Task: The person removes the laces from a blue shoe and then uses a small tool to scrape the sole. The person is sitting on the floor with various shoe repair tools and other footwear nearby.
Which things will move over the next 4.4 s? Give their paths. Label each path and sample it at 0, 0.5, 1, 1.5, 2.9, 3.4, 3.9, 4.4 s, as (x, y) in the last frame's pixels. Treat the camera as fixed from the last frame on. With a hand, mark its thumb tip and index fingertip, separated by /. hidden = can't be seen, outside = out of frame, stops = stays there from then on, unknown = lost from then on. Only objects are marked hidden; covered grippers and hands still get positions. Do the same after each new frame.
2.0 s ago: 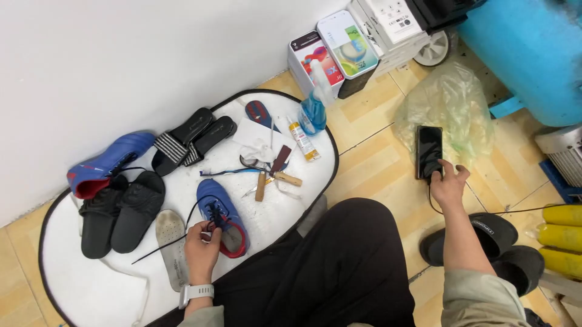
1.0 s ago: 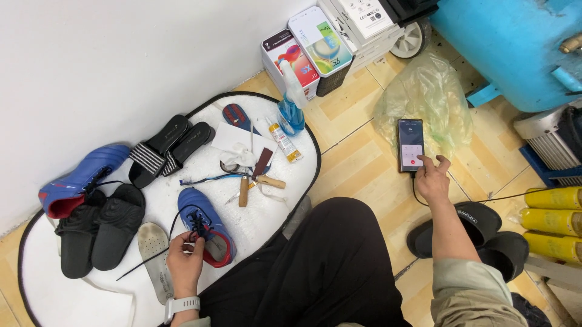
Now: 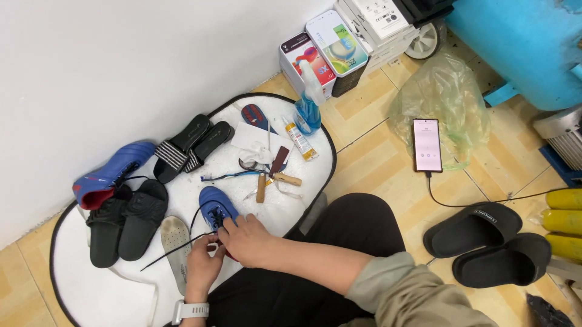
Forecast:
blue shoe with red lining: (220, 214) (220, 227) (222, 228) (225, 229) stops
right hand: (237, 248)/(227, 232) (241, 237)/(238, 210) (419, 145)/(423, 133) (437, 147)/(431, 125) (412, 169)/(445, 162) (415, 168)/(448, 156) (437, 154)/(438, 162) (440, 152)/(438, 163)

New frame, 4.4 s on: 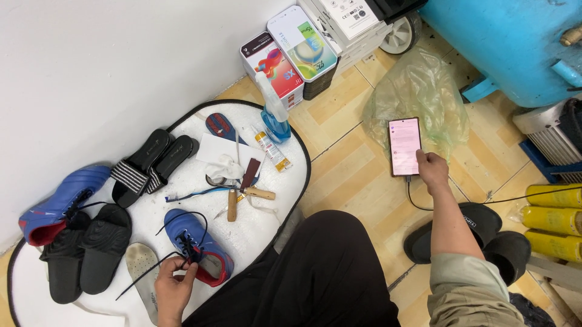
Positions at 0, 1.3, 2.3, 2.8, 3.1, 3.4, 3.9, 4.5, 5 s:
left hand: (194, 268)/(188, 267) (194, 269)/(189, 268) (194, 268)/(188, 267) (193, 267)/(188, 267) (193, 267)/(188, 268) (191, 267)/(186, 268) (192, 267)/(187, 268) (193, 267)/(187, 268) (193, 253)/(189, 250)
right hand: (421, 153)/(419, 164) (419, 161)/(419, 163) (431, 156)/(428, 161) (423, 162)/(422, 162) (408, 164)/(425, 162) (416, 170)/(420, 160) (420, 157)/(422, 162) (413, 157)/(421, 165) (413, 146)/(414, 140)

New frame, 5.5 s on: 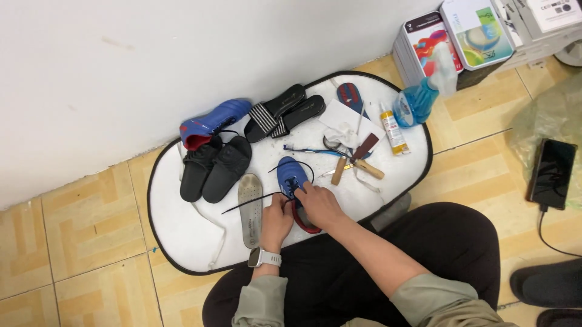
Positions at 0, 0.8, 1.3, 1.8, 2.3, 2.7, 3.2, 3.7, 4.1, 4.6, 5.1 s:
blue shoe with red lining: (296, 191) (299, 197) (302, 197) (297, 194) (298, 190) (300, 189) (306, 190) (305, 196) (305, 197) (303, 201) (303, 195)
black shoelace: (289, 187) (289, 203) (296, 208) (313, 208) (297, 184) (294, 187) (298, 197) (291, 203) (302, 189) (297, 195) (298, 194)
left hand: (288, 202)/(289, 203) (291, 210)/(274, 198) (287, 207)/(271, 195) (286, 207)/(274, 197) (299, 198)/(299, 196) (271, 189)/(272, 194) (292, 205)/(297, 212) (275, 205)/(272, 197) (303, 203)/(305, 199) (295, 216)/(298, 216) (306, 215)/(282, 198)
right hand: (308, 199)/(302, 194) (303, 216)/(316, 225) (332, 238)/(337, 250) (368, 231)/(358, 253) (308, 200)/(317, 194) (316, 194)/(326, 202) (320, 199)/(329, 201) (316, 205)/(328, 207) (317, 205)/(328, 207) (318, 200)/(328, 208) (315, 204)/(314, 189)

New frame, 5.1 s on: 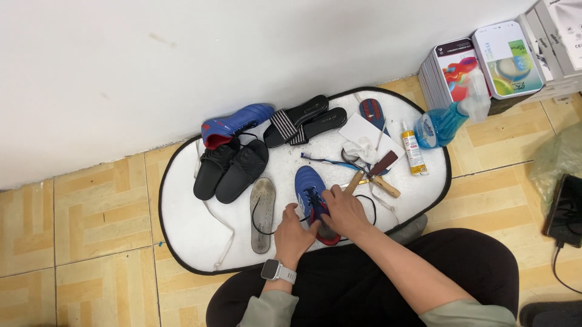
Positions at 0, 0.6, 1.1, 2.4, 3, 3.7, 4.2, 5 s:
blue shoe with red lining: (316, 203) (318, 201) (315, 200) (294, 188) (309, 190) (304, 191) (291, 192) (302, 190)
black shoelace: (311, 202) (315, 199) (322, 194) (328, 192) (312, 191) (303, 205) (287, 213) (295, 196)
left hand: (317, 223)/(295, 205) (315, 220)/(309, 210) (309, 215)/(302, 209) (286, 203)/(282, 201) (310, 205)/(290, 193) (307, 209)/(287, 193) (298, 203)/(276, 193) (303, 199)/(291, 194)
right hand: (327, 213)/(327, 198) (322, 205)/(319, 205) (330, 181)/(330, 193) (387, 227)/(370, 237) (308, 209)/(314, 212) (298, 255)/(300, 251) (293, 298)/(282, 290) (313, 254)/(323, 255)

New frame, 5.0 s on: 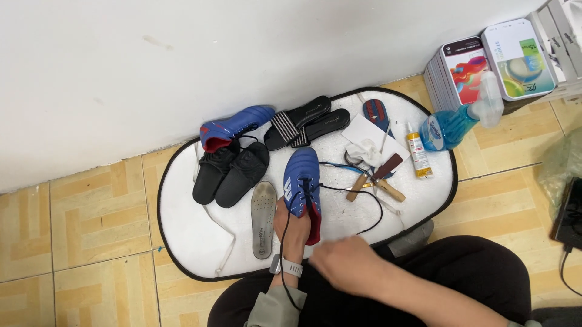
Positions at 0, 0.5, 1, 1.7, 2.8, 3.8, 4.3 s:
blue shoe with red lining: (303, 193) (315, 196) (314, 199) (305, 199) (297, 197) (314, 195) (313, 207)
black shoelace: (296, 200) (315, 193) (315, 196) (312, 211) (313, 219) (313, 191) (308, 199)
left hand: (303, 203)/(291, 198) (304, 207)/(303, 196) (303, 209)/(301, 198) (290, 211)/(293, 203) (281, 208)/(287, 204) (299, 209)/(298, 201) (308, 211)/(307, 208)
right hand: (315, 261)/(325, 262) (326, 203)/(322, 197) (319, 222)/(326, 218) (336, 247)/(325, 250) (374, 294)/(374, 305) (338, 199)/(345, 187) (326, 216)/(330, 203)

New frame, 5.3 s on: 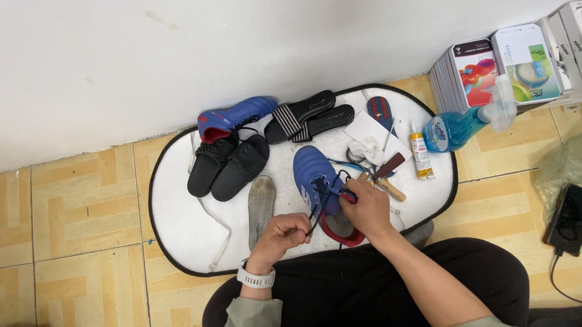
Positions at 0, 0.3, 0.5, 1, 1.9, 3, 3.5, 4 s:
blue shoe with red lining: (326, 194) (330, 190) (331, 190) (324, 195) (346, 170) (313, 201) (309, 203) (322, 201)
black shoelace: (318, 201) (320, 200) (319, 197) (312, 200) (304, 184) (299, 198) (300, 199) (314, 207)
left hand: (309, 230)/(307, 242) (312, 249)/(309, 253) (309, 232)/(317, 225) (309, 216)/(300, 203) (294, 236)/(293, 238) (316, 219)/(290, 192) (311, 214)/(312, 203) (320, 239)/(310, 227)
right hand: (341, 197)/(346, 190) (347, 195)/(350, 188) (348, 194)/(350, 187) (335, 199)/(340, 193) (362, 179)/(361, 173) (327, 204)/(328, 197) (327, 213)/(329, 203) (344, 203)/(347, 187)

